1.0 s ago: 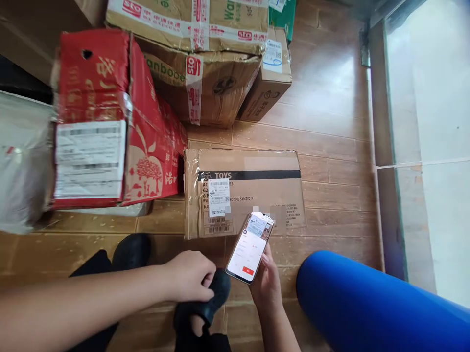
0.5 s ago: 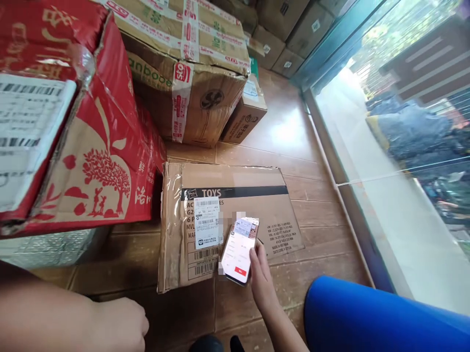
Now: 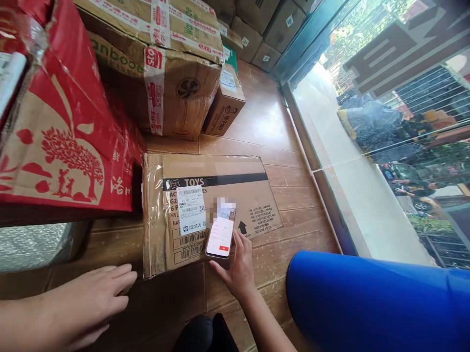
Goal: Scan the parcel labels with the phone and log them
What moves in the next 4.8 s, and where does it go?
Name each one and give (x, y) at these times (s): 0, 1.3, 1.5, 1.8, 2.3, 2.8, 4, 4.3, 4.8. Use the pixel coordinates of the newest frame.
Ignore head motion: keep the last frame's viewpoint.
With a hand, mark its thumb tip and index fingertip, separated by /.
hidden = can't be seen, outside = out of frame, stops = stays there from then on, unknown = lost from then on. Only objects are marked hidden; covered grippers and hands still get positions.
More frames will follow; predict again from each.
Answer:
right hand: (212, 260)/(234, 230) (210, 254)/(231, 228) (210, 254)/(235, 226) (211, 255)/(229, 228) (225, 251)/(224, 235) (226, 253)/(222, 239) (228, 257)/(220, 242) (226, 258)/(226, 236) (214, 255)/(234, 230)

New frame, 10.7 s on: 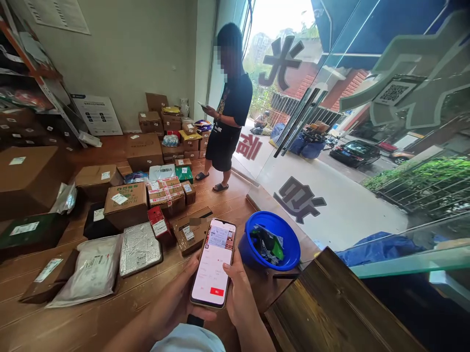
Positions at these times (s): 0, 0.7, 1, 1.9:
smartphone: (214, 263) (189, 275) (182, 275) (175, 273)
left hand: (201, 259)/(209, 249) (173, 271)/(188, 256) (168, 272)/(179, 254) (161, 266)/(176, 251)
right hand: (224, 262)/(225, 238) (186, 275)/(199, 250) (190, 271)/(193, 250) (182, 275)/(186, 254)

